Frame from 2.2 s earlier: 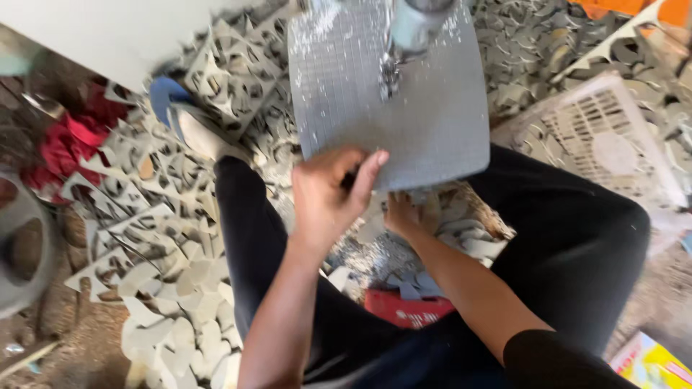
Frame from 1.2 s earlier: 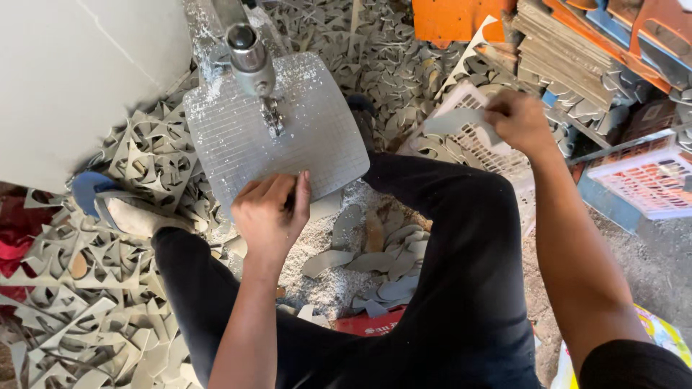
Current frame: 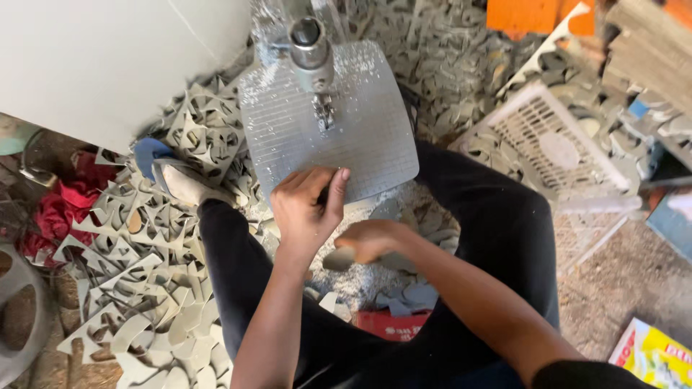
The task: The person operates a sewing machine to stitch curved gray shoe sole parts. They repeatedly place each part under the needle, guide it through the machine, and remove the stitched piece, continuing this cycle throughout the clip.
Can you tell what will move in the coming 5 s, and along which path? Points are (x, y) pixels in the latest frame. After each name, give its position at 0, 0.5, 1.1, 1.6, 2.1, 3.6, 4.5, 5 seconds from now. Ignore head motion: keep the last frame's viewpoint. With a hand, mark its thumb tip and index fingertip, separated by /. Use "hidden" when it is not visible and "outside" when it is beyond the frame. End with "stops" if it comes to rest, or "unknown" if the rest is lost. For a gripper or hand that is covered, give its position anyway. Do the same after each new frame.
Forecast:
curved gray sole piece: (341, 258) (416, 146) (471, 109) (401, 130) (377, 91) (279, 34) (269, 37) outside
left hand: (345, 169)/(338, 179) (428, 162)/(409, 136) (455, 154)/(451, 131) (392, 135)/(364, 119) (345, 89)/(324, 69) (259, 35)/outside (245, 38)/outside outside
right hand: (364, 264)/(349, 253) (411, 132)/(408, 124) (469, 137)/(465, 120) (423, 149)/(411, 132) (407, 94)/(404, 40) (303, 50)/(297, 6) (295, 60)/(301, 30) outside

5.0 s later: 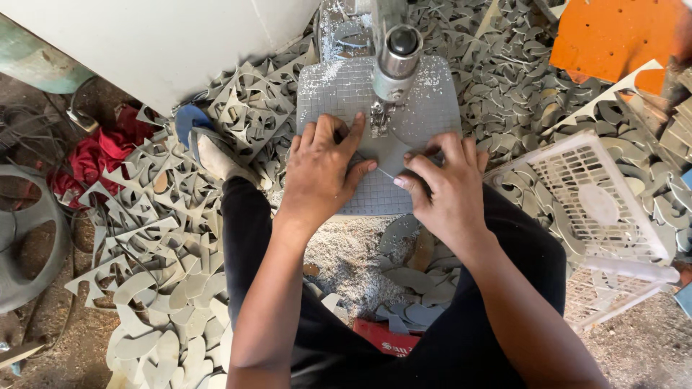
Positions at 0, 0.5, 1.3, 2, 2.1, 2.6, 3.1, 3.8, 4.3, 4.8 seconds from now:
curved gray sole piece: (387, 153) (381, 148) (381, 159) (387, 164) (388, 163) (404, 181) (403, 190) (424, 188) (408, 176) (405, 165)
left hand: (375, 168)/(362, 116) (383, 162)/(350, 119) (375, 166)/(348, 119) (375, 168)/(356, 114) (376, 165)/(354, 110) (389, 172)/(367, 119) (388, 175)/(366, 130) (419, 198)/(397, 148) (398, 189)/(386, 132) (389, 181)/(378, 139)
right hand: (399, 182)/(408, 168) (389, 177)/(407, 155) (376, 184)/(404, 173) (371, 184)/(403, 178) (373, 183)/(404, 176) (404, 220)/(431, 185) (407, 223)/(433, 220) (423, 239)/(453, 202) (402, 228)/(440, 130) (383, 215)/(436, 128)

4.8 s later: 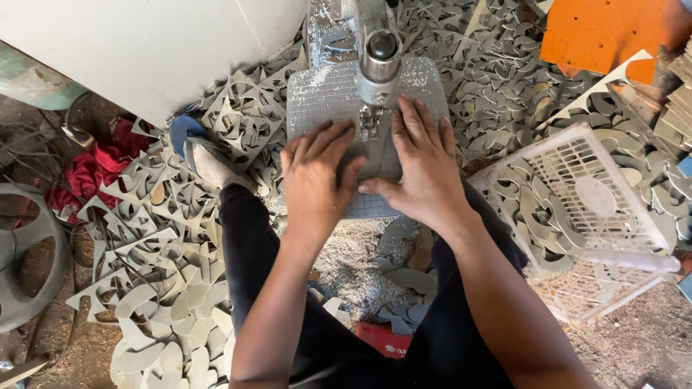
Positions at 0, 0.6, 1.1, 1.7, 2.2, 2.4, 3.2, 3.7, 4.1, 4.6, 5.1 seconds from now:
curved gray sole piece: (376, 146) (369, 143) (359, 141) (352, 130) (349, 135) (346, 132) (342, 120) (321, 93) (333, 166) (339, 261) hidden
left hand: (363, 160)/(351, 126) (373, 178)/(349, 128) (354, 173)/(336, 126) (342, 160)/(325, 126) (334, 157)/(318, 130) (333, 154)/(314, 127) (332, 136)/(315, 104) (313, 131)/(305, 123) (357, 235)/(349, 233) (334, 209)/(325, 183) (367, 218)/(359, 199)
right hand: (362, 191)/(401, 113) (373, 198)/(404, 115) (368, 198)/(398, 122) (374, 191)/(396, 134) (375, 199)/(392, 145) (375, 200)/(389, 149) (370, 194)/(389, 144) (419, 165)/(449, 110) (373, 264)/(367, 207) (356, 302)/(371, 302) (681, 305)/(675, 305)

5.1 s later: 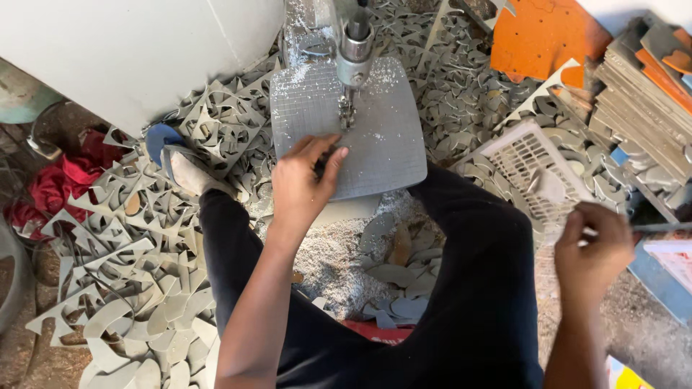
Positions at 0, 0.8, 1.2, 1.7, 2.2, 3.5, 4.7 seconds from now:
curved gray sole piece: (377, 230) (367, 229) (362, 229) (390, 199) (392, 198) (389, 190) (388, 187)
left hand: (345, 148)/(338, 136) (342, 132)/(334, 136) (357, 155)/(348, 161) (359, 199)/(348, 185) (381, 205)/(377, 181) (395, 208)/(383, 181) (389, 202)/(380, 175)
right hand: (578, 202)/(574, 202) (339, 202)/(373, 206) (348, 228)/(362, 230) (427, 204)/(430, 207) (425, 220)/(421, 187) (421, 210)/(415, 187) (414, 205)/(417, 183)

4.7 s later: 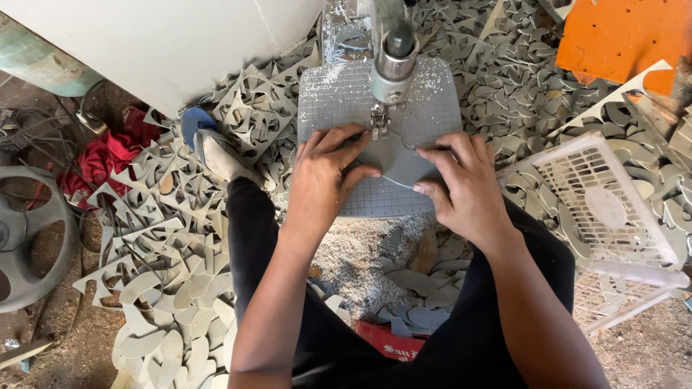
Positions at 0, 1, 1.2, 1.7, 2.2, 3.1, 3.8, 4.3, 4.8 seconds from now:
curved gray sole piece: (395, 161) (392, 155) (391, 154) (393, 151) (393, 149) (395, 145) (390, 147) stops
left hand: (378, 177)/(368, 136) (394, 175)/(354, 128) (393, 173)/(354, 127) (391, 168)/(354, 121) (387, 160)/(359, 111) (383, 147)/(368, 98) (374, 149)/(363, 113) (372, 143)/(369, 109) (371, 137)/(370, 107)
right hand: (417, 185)/(425, 155) (409, 183)/(421, 153) (407, 182)/(419, 152) (403, 179)/(419, 150) (396, 177)/(417, 151) (386, 165)/(412, 147) (380, 161)/(407, 148) (377, 157)/(405, 146) (389, 158)/(410, 149)

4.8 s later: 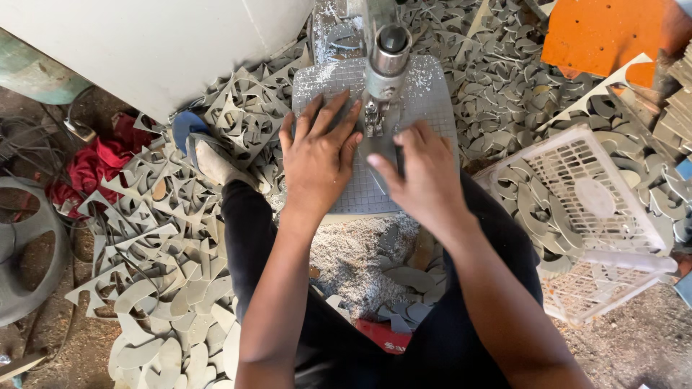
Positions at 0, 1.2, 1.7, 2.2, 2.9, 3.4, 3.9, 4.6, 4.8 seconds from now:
curved gray sole piece: (378, 149) (376, 149) (373, 140) (368, 134) (361, 128) (362, 120) (360, 112) (360, 93) (347, 87)
left hand: (358, 137)/(356, 107) (391, 187)/(351, 124) (376, 176)/(351, 122) (358, 166)/(350, 123) (348, 156)/(338, 124) (343, 139)/(328, 115) (344, 121)/(326, 97) (342, 105)/(347, 86) (321, 117)/(324, 103)
right hand: (377, 158)/(399, 149) (415, 147)/(403, 117) (411, 146)/(404, 117) (409, 153)/(406, 123) (404, 154)/(402, 122) (405, 145)/(401, 128) (402, 153)/(406, 137) (410, 130)/(396, 113) (422, 161)/(411, 145)

